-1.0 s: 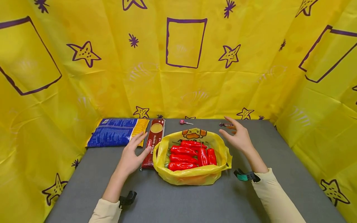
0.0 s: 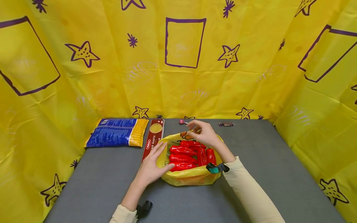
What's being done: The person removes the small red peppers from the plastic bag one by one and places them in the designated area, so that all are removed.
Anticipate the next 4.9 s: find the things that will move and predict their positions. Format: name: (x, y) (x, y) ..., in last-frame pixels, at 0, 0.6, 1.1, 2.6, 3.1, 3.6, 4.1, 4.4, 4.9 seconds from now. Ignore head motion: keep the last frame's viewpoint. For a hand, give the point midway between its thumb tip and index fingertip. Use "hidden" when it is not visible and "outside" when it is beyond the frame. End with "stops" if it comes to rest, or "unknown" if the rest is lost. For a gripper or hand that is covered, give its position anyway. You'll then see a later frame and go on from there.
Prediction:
small red pepper: (191, 144) (191, 144) (191, 144) (189, 144) (189, 141) (192, 140) (192, 139) (187, 146) (186, 150)
left hand: (168, 154) (168, 160) stops
right hand: (185, 131) (181, 142) (180, 143) (181, 146) (180, 144) (182, 143) (182, 140) (182, 138) (182, 149)

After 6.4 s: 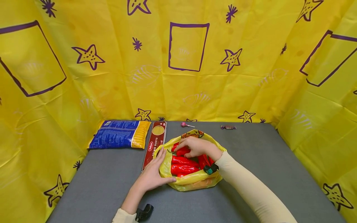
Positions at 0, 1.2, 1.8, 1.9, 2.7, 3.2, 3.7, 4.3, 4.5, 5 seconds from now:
small red pepper: (185, 152) (190, 138) (199, 139) (201, 139) (228, 135) (230, 144) stops
right hand: (177, 155) (181, 132) (192, 132) (194, 132) (224, 127) (226, 137) stops

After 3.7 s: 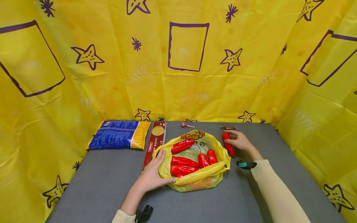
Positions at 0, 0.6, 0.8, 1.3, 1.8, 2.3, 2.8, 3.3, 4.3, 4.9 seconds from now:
right hand: (224, 137) (226, 136) (226, 137) (225, 136) (227, 133) (219, 127) (194, 132) (179, 141) (173, 149) (175, 151)

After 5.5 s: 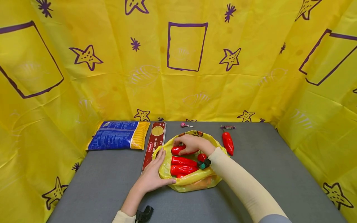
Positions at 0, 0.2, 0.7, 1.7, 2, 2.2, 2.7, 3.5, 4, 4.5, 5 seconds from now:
small red pepper: (182, 151) (185, 151) (185, 152) (193, 155) (195, 155) (197, 153) (210, 146) (239, 141) (246, 144) stops
right hand: (174, 152) (174, 153) (173, 152) (182, 152) (184, 152) (187, 150) (201, 140) (235, 134) (244, 137) stops

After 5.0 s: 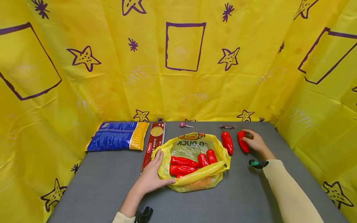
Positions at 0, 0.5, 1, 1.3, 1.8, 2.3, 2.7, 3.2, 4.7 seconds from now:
right hand: (242, 135) (242, 135) (242, 134) (243, 133) (232, 125) (212, 127) (194, 134) (178, 148) (175, 162)

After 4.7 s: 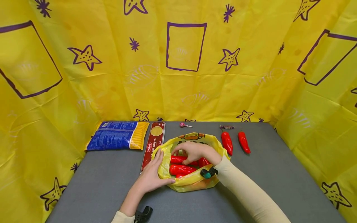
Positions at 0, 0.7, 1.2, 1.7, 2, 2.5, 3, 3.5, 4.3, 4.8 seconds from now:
small red pepper: (181, 160) (182, 160) (182, 160) (182, 160) (182, 160) (184, 159) (190, 157) (201, 151) (229, 146) (247, 144)
right hand: (175, 162) (174, 160) (173, 161) (173, 161) (173, 160) (175, 159) (182, 156) (194, 148) (224, 141) (245, 138)

